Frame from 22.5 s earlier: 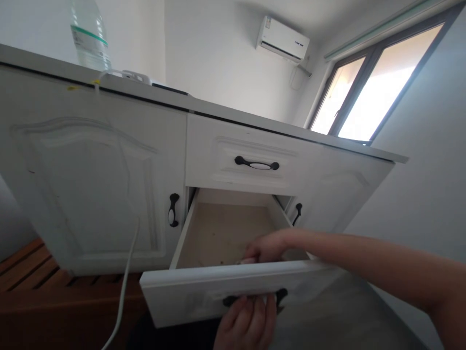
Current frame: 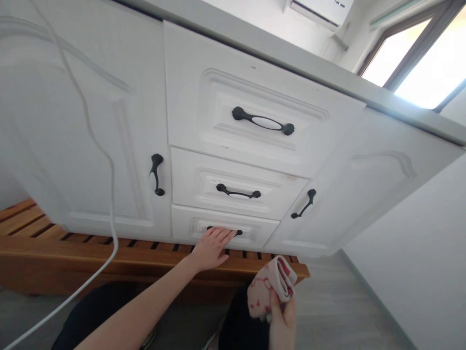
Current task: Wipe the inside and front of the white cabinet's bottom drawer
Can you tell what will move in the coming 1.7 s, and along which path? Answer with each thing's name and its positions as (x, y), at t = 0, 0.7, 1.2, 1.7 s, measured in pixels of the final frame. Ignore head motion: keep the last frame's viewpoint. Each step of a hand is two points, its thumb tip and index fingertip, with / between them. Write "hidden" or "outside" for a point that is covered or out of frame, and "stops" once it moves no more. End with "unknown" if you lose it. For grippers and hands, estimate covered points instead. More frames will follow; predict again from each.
pink patterned cloth: (271, 285) (196, 216) (184, 223) (262, 237)
left hand: (229, 255)/(237, 231) (124, 317)/(131, 300) (148, 328)/(156, 325) (146, 343)/(159, 334)
right hand: (275, 291)/(280, 281) (200, 222)/(190, 212) (183, 227)/(179, 222) (269, 243)/(258, 234)

